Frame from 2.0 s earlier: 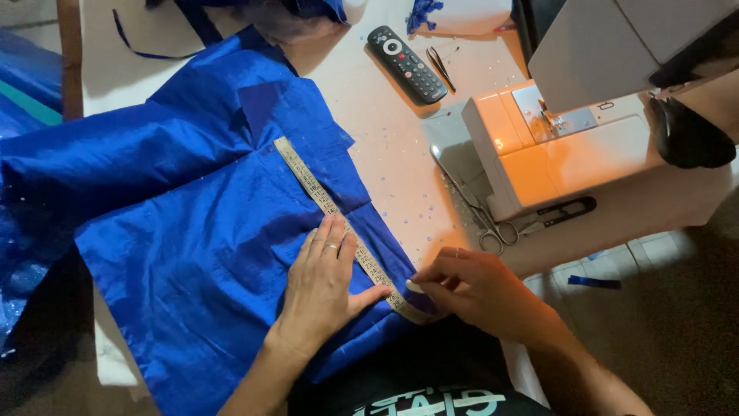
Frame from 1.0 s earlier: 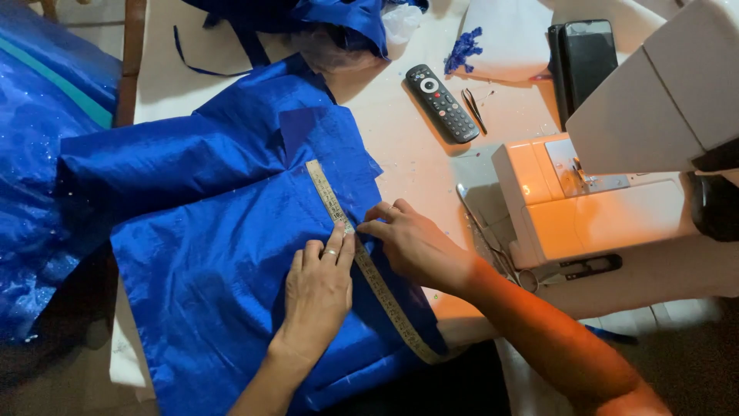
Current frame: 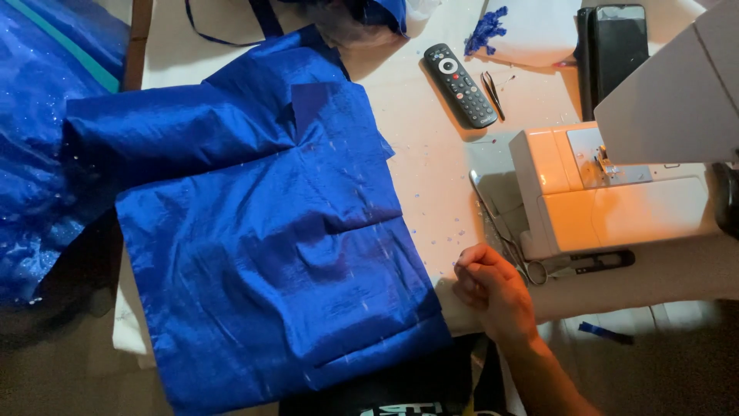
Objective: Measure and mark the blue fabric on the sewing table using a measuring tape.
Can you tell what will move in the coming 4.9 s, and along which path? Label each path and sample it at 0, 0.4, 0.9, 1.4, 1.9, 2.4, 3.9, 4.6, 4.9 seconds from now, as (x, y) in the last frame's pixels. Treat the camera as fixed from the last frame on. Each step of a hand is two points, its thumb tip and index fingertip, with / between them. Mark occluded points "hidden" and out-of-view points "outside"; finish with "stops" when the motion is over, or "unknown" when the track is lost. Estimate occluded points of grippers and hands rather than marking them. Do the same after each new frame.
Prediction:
yellow measuring tape: (437, 340) (471, 392) (471, 392) (452, 404) (369, 151) (323, 147) (360, 138) stops
small white tailor's chalk: (458, 266) (456, 270) (458, 280) hidden hidden hidden (381, 120) stops
right hand: (471, 265)/(464, 267) (468, 270)/(459, 269) (472, 276)/(462, 281) outside/(390, 402) (403, 151)/(420, 160) (318, 152)/(336, 137) (382, 135)/(398, 134) stops

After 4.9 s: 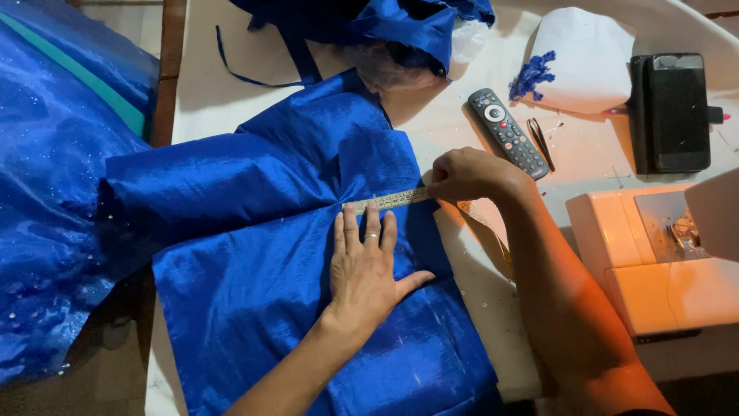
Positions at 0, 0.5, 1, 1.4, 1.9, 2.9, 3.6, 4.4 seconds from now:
yellow measuring tape: (404, 198) (412, 196) (410, 195) (526, 343) (518, 317) stops
small white tailor's chalk: (427, 178) (427, 178) (443, 147) (397, 174) (337, 208) (336, 208) hidden hidden
right hand: (431, 192)/(442, 192) (440, 176)/(434, 168) (443, 148)/(435, 138) (329, 206)/(331, 205) (327, 203)/(331, 195) stops

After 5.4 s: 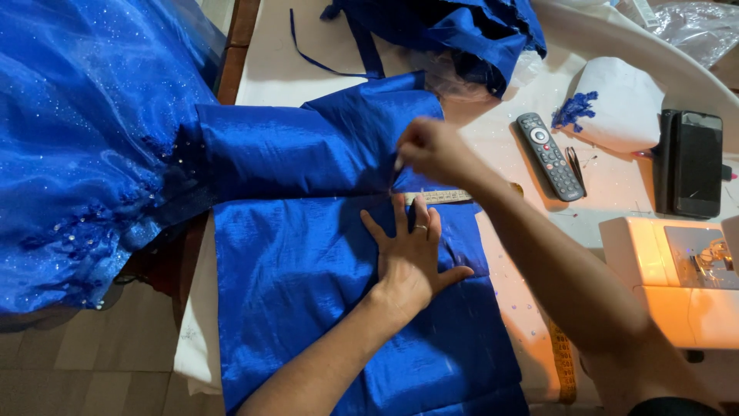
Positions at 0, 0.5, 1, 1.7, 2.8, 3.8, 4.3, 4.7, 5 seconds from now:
yellow measuring tape: (450, 196) (452, 194) (448, 189) (395, 189) (416, 207) stops
small white tailor's chalk: (398, 163) (461, 166) hidden hidden hidden hidden hidden hidden hidden
left hand: (473, 270)/(431, 210) (449, 244)/(432, 202) (421, 188)/(423, 180) (365, 193)/(369, 187) (371, 239)/(375, 217) stops
right hand: (402, 149)/(400, 145) (472, 157)/(459, 157) (460, 195)/(464, 182) (412, 192)/(438, 202) (368, 186)/(377, 172) (366, 194)/(370, 178) (360, 170)/(376, 162) (369, 179)/(388, 161) (369, 158)/(393, 149)

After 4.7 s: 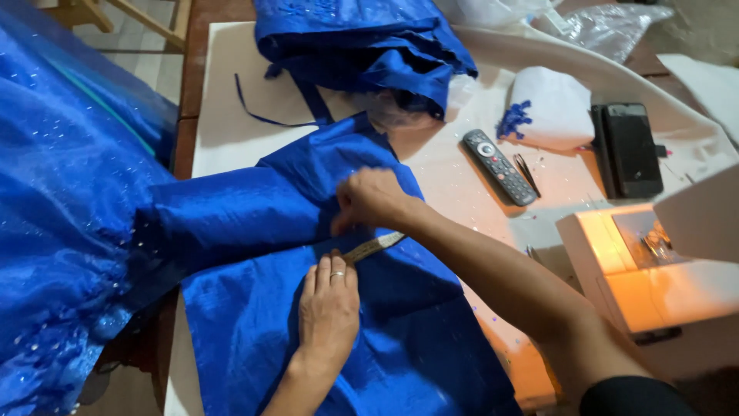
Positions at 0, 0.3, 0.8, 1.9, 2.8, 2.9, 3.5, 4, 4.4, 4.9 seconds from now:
yellow measuring tape: (381, 243) (382, 240) (446, 234) (520, 332) (366, 247) (524, 349) (524, 362) (356, 252) (427, 230) (423, 236)
blue lace appliqué: (515, 119) (515, 119) (515, 119) (333, 205) hidden hidden hidden hidden hidden hidden
right hand: (332, 221)/(348, 200) (328, 202)/(349, 190) (431, 161)/(441, 171) (339, 231)/(341, 232) (327, 229)/(338, 219) (327, 244)/(338, 234) (305, 243)/(315, 233) (286, 243)/(295, 233) (289, 247)/(297, 239) (260, 255)/(268, 245)

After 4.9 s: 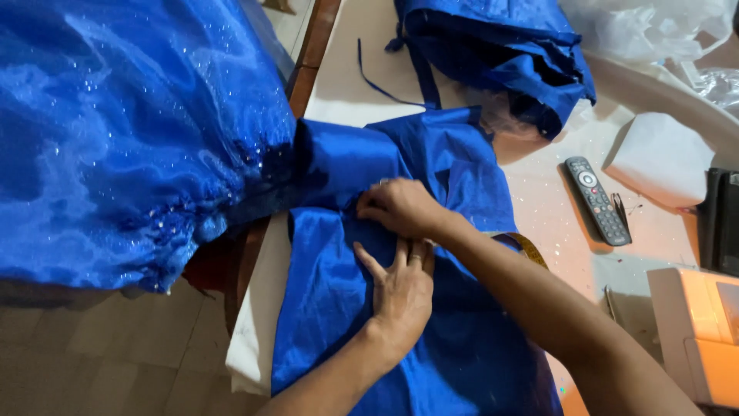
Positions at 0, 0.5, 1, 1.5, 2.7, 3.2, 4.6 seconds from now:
yellow measuring tape: (522, 243) (526, 239) (528, 244) (530, 247) (538, 255) (543, 264) (546, 256)
blue lace appliqué: hidden hidden hidden hidden (607, 178) (607, 178) (588, 163)
left hand: (420, 275)/(427, 244) (421, 276)/(429, 241) (418, 279)/(427, 242) (421, 276)/(429, 246) (427, 252)/(424, 243) (432, 245)/(445, 220) (446, 251)/(463, 233)
right hand: (355, 211)/(362, 205) (359, 212)/(358, 212) (359, 213)/(359, 213) (356, 205)/(364, 199) (494, 217)/(484, 214) (482, 244)/(491, 224) (595, 171)/(590, 170)

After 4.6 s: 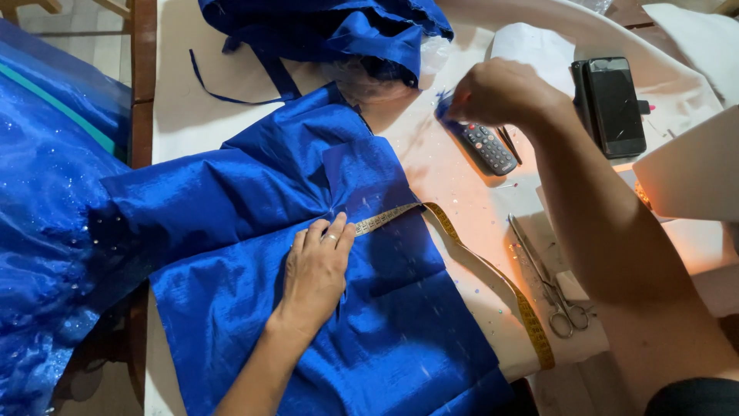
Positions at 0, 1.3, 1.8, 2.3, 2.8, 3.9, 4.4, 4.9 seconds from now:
yellow measuring tape: (439, 216) (433, 217) (433, 220) (436, 220) (438, 224) (341, 244) stops
blue lace appliqué: (447, 110) (377, 196) (378, 196) (380, 196) (388, 168) (344, 198) (340, 207) hidden
left hand: (341, 250)/(352, 225) (385, 224)/(362, 174) (393, 232)/(360, 171) (396, 232)/(361, 170) (394, 233)/(359, 170) (339, 217)/(338, 169) (342, 229)/(329, 167) (337, 231)/(329, 168)
right hand: (453, 117)/(451, 117) (387, 195)/(382, 191) (382, 192)/(381, 188) (381, 200)/(386, 194) (390, 162)/(393, 157) (346, 196)/(344, 191) (347, 207)/(351, 204) (343, 200)/(344, 195)

